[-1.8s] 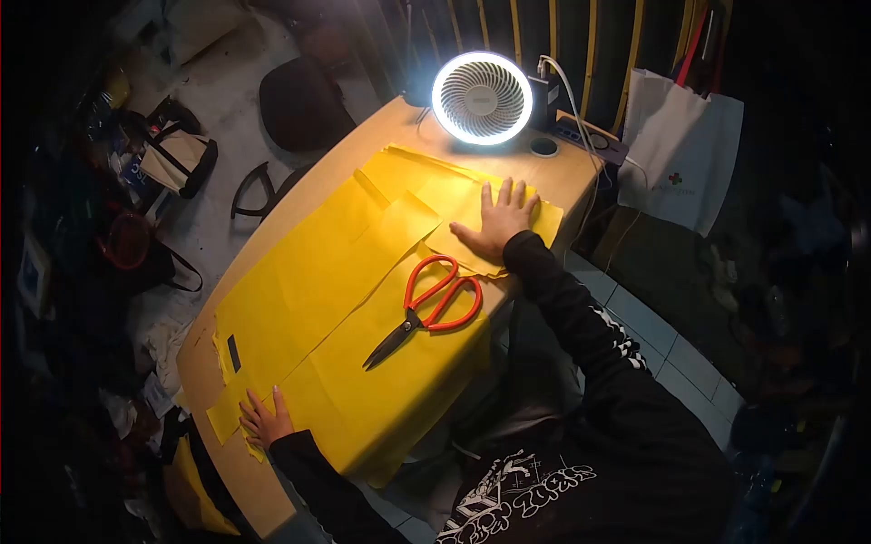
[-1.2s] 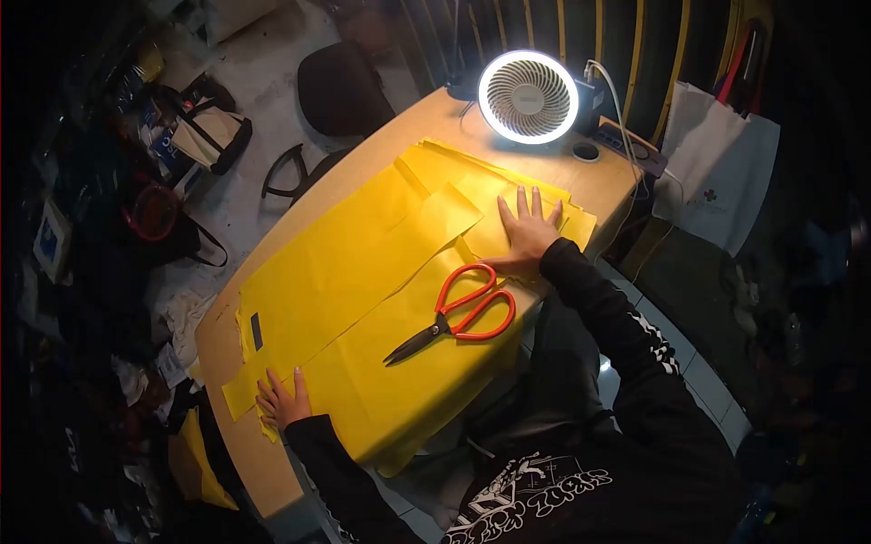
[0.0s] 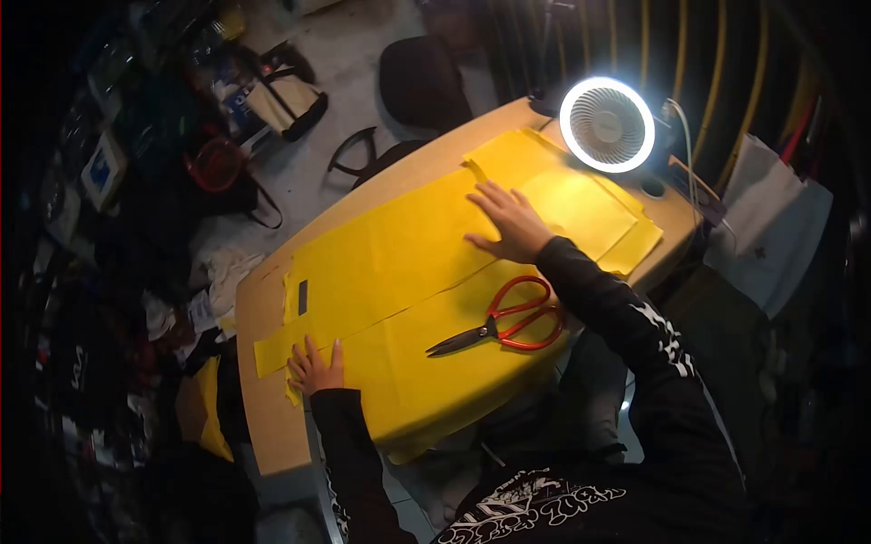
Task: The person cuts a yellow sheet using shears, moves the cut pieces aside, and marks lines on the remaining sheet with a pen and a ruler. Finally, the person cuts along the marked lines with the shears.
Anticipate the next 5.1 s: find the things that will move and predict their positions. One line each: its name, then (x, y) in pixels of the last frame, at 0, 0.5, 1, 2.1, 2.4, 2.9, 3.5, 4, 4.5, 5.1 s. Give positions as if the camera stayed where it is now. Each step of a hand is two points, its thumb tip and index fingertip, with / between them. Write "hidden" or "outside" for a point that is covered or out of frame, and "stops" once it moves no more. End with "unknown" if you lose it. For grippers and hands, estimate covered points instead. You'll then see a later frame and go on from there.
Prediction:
right hand: (472, 244)/(472, 200) (455, 262)/(448, 229) (472, 236)/(469, 204) (528, 261)/(540, 269) (524, 256)/(528, 265) (512, 247)/(520, 258) (491, 252)/(521, 258) (491, 244)/(497, 238) (486, 219)/(491, 215) (492, 225)/(493, 219)

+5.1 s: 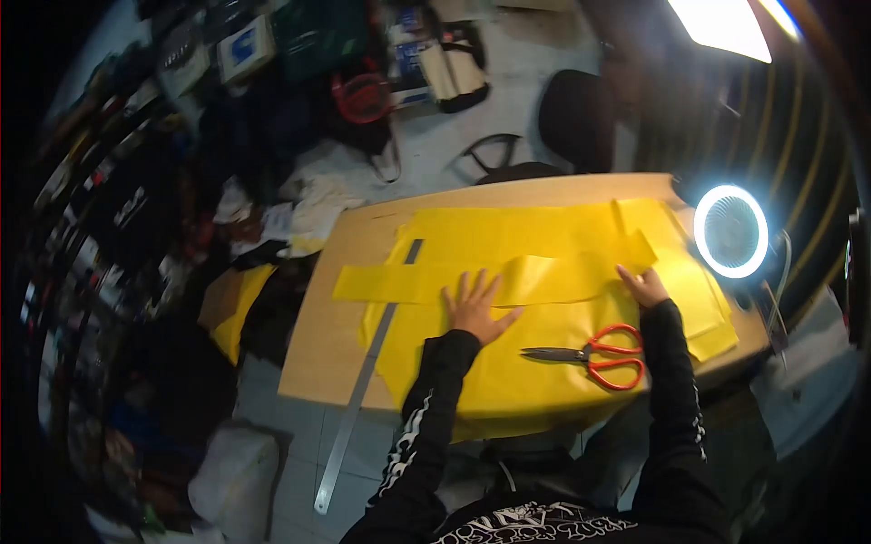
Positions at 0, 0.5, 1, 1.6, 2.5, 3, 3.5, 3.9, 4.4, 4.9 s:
long yellow strip: (490, 283) (513, 286) (515, 286) (492, 278) (499, 278) (489, 281) (503, 289) (497, 282) stops
left hand: (518, 314)/(496, 276) (523, 324)/(513, 287) (520, 319)/(507, 289) (505, 300)/(479, 275) unknown

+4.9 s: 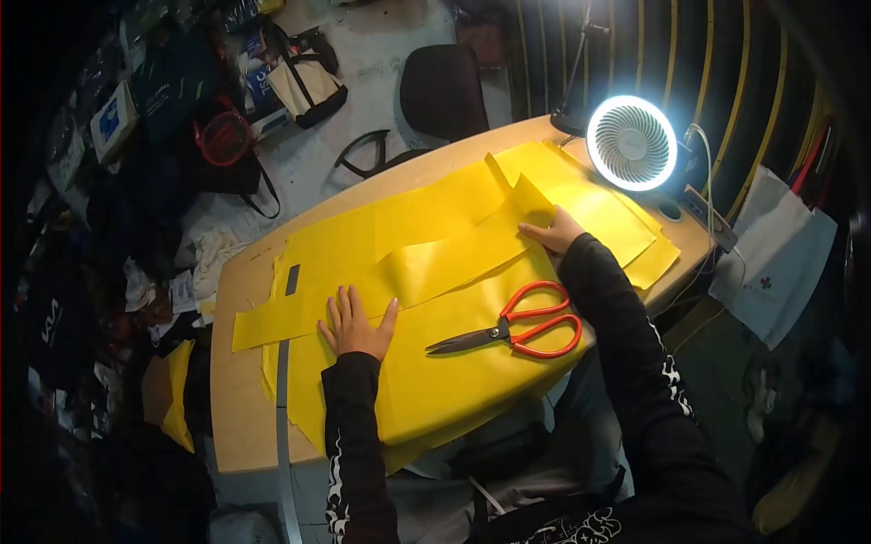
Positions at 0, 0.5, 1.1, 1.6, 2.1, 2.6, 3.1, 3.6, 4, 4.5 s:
long yellow strip: (386, 277) (378, 287) (391, 287) (443, 298) (407, 279) (439, 295) (408, 280) (417, 286) (420, 289) (446, 289)
right hand: (520, 226)/(527, 215) (526, 224)/(531, 223) (525, 221)/(528, 222) (526, 222)/(528, 224) (526, 223)/(529, 223) (525, 223)/(530, 223) (526, 224)/(532, 226) (505, 241)/(507, 214) (505, 261)/(504, 236) (532, 229)/(523, 222)

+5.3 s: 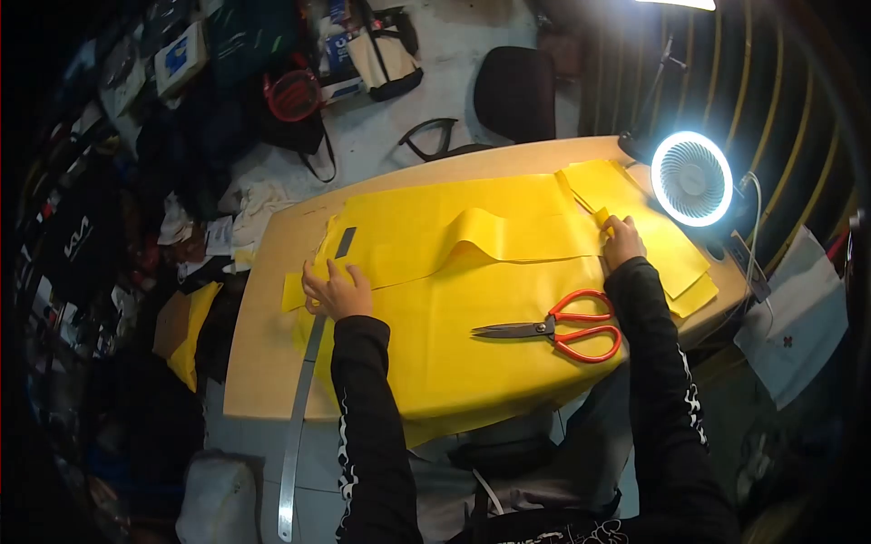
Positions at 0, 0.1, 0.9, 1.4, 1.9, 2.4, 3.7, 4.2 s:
long yellow strip: (465, 239) (461, 238) (452, 243) (441, 251) (447, 248) (435, 252) stops
left hand: (351, 266)/(333, 263) (390, 265)/(368, 254) (420, 268)/(391, 248) (458, 282)/(432, 247) unknown
right hand: (610, 236)/(605, 228) (606, 233)/(604, 226) (570, 249)/(569, 232) (572, 250)/(571, 232) (588, 236)/(600, 225) (564, 255)/(570, 225) (559, 247)/(566, 215) (553, 256)/(547, 232)

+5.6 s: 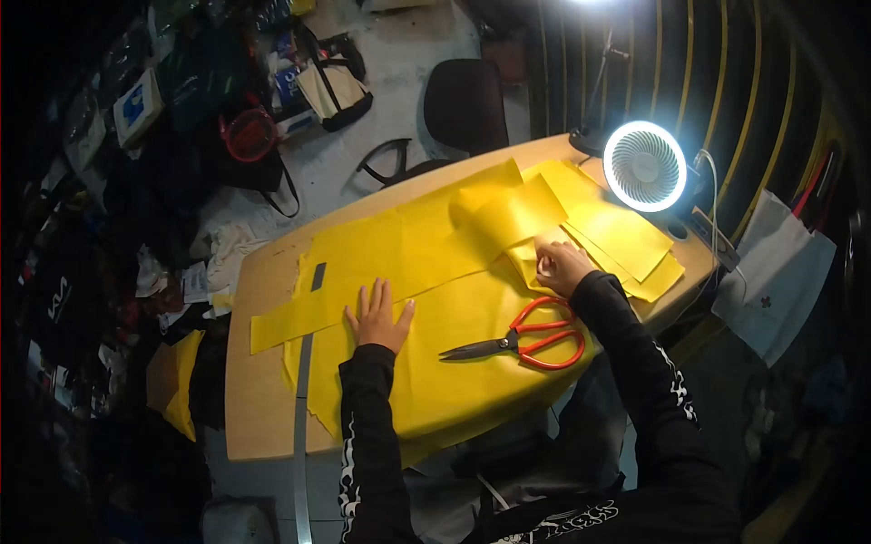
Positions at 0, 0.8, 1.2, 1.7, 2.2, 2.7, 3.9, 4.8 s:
long yellow strip: (415, 269) (420, 267) (420, 270) (421, 293) (422, 299) (427, 297) (422, 276) (413, 288)
purple and white pen: hidden (672, 286) (632, 307) (574, 399) (556, 426) hidden hidden hidden
left hand: (411, 306)/(384, 283) (416, 285)/(397, 273) (423, 288)/(402, 269) (417, 296)/(399, 286) (411, 308)/(405, 287) (398, 317)/(401, 303) (378, 235)/(351, 232) (396, 254)/(371, 225)
right hand: (539, 276)/(542, 265) (667, 298)/(665, 281) (625, 322)/(620, 318) (567, 402)/(561, 388) (552, 429)/(548, 421) (560, 438)/(555, 433) (561, 458)/(556, 444) (570, 461)/(565, 447)

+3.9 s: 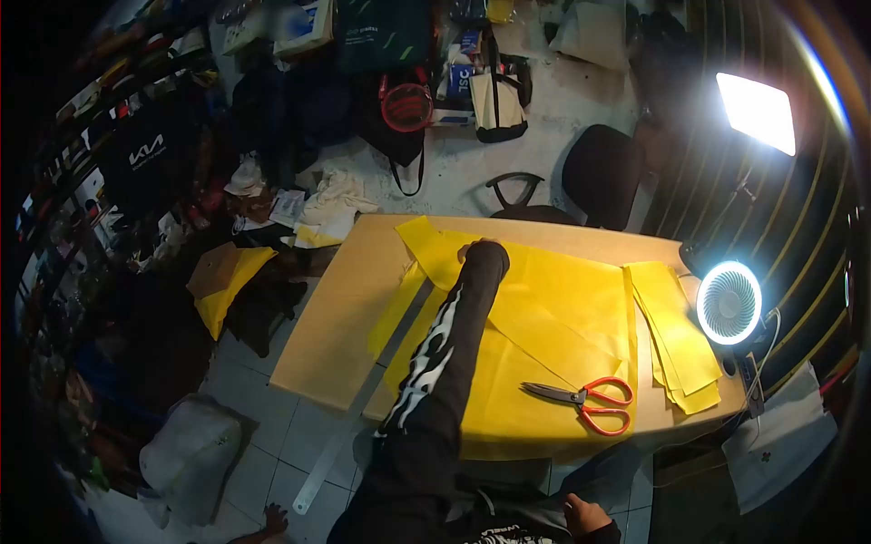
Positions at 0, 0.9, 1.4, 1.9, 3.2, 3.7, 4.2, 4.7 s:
long yellow strip: (509, 307) (512, 314) (524, 315) (542, 327) (556, 293) (542, 321) (535, 336) (538, 333)
red-handled shears: (582, 398) (582, 398) (582, 398) (574, 422) (619, 402) (637, 400) (630, 393) (627, 390)
purple and white pen: hidden hidden hidden hidden (658, 424) (677, 417) (658, 418) (644, 424)
large yellow sheet: (514, 340) (514, 350) (525, 353) (536, 351) (531, 340) stops
left hand: (509, 262)/(484, 247) (516, 285)/(505, 251) (571, 386)/(577, 359) (567, 410)/(580, 387) (571, 371)/(582, 356) (545, 406)/(539, 399) (525, 448)/(518, 439) (528, 376)/(524, 346)
right hand: (562, 507)/(563, 494) (568, 512)/(570, 499) (596, 472)/(597, 450) (597, 466)/(600, 453) (651, 429)/(658, 421) (671, 419)/(678, 408) (654, 423)/(663, 415) (638, 420)/(650, 407)

